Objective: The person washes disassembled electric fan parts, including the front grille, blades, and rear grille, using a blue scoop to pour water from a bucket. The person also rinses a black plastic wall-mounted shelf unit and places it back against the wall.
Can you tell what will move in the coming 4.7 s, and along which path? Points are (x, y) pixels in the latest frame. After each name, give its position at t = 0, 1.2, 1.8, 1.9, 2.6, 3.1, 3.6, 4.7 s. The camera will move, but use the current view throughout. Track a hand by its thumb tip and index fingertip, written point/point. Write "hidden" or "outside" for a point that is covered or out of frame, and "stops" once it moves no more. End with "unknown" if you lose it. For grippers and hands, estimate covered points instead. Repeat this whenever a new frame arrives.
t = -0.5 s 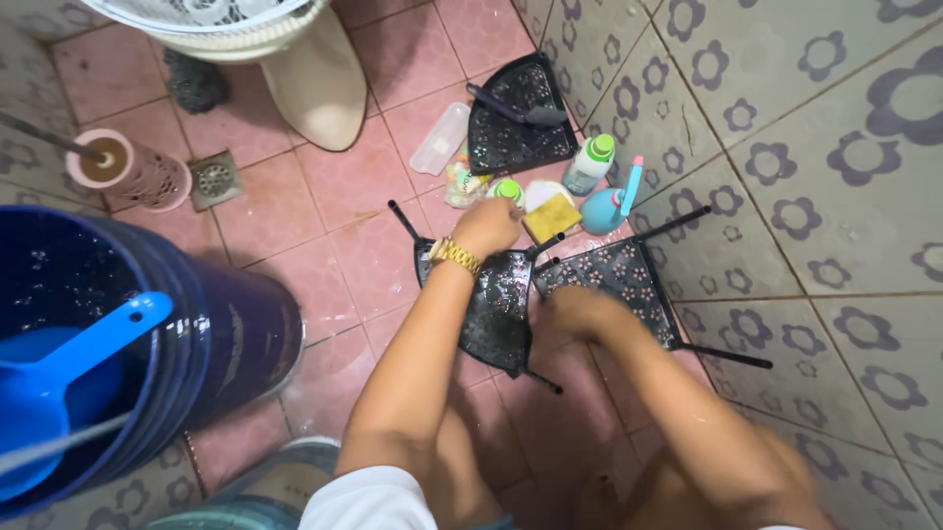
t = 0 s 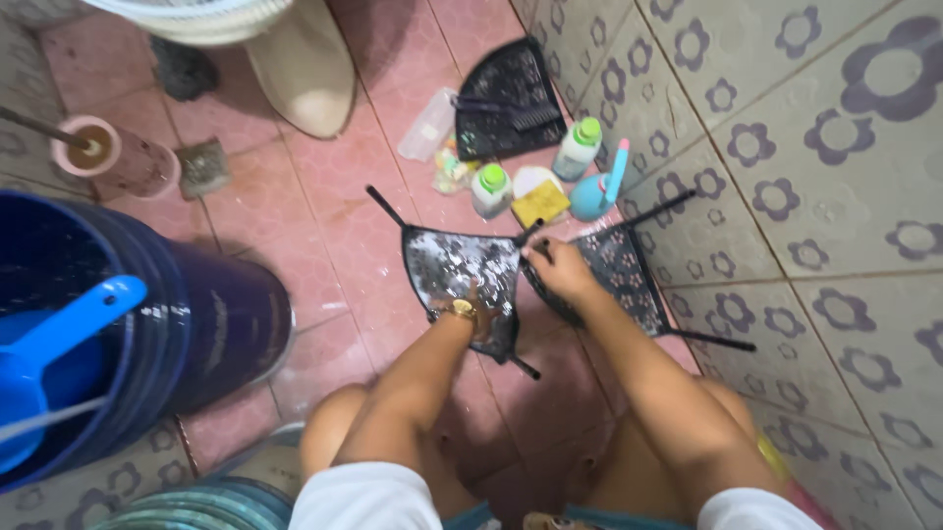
black corner shelf tier with legs: (466, 280) (454, 297) (446, 288) (442, 282) (433, 276) (427, 290) (362, 333) (362, 333)
blue plastic water scoop: (21, 371) (21, 371) (21, 371) (21, 371) (21, 371) (21, 371) outside (46, 340)
yellow sponge: (539, 205) (539, 205) (539, 205) (539, 205) (539, 205) (539, 205) (539, 205) (513, 206)
left hand: (485, 336)/(504, 307) (469, 359)/(496, 319) (463, 338)/(478, 310) (465, 329)/(478, 308) (473, 341)/(472, 292) (459, 312)/(433, 297) (15, 371)/(27, 377) (92, 369)/(70, 363)
right hand: (524, 254)/(533, 249) (511, 300)/(509, 295) (518, 327)/(506, 328) (523, 343)/(505, 338) (512, 304)/(513, 305) (483, 324)/(483, 325) (529, 262)/(532, 253) (571, 214)/(524, 178)

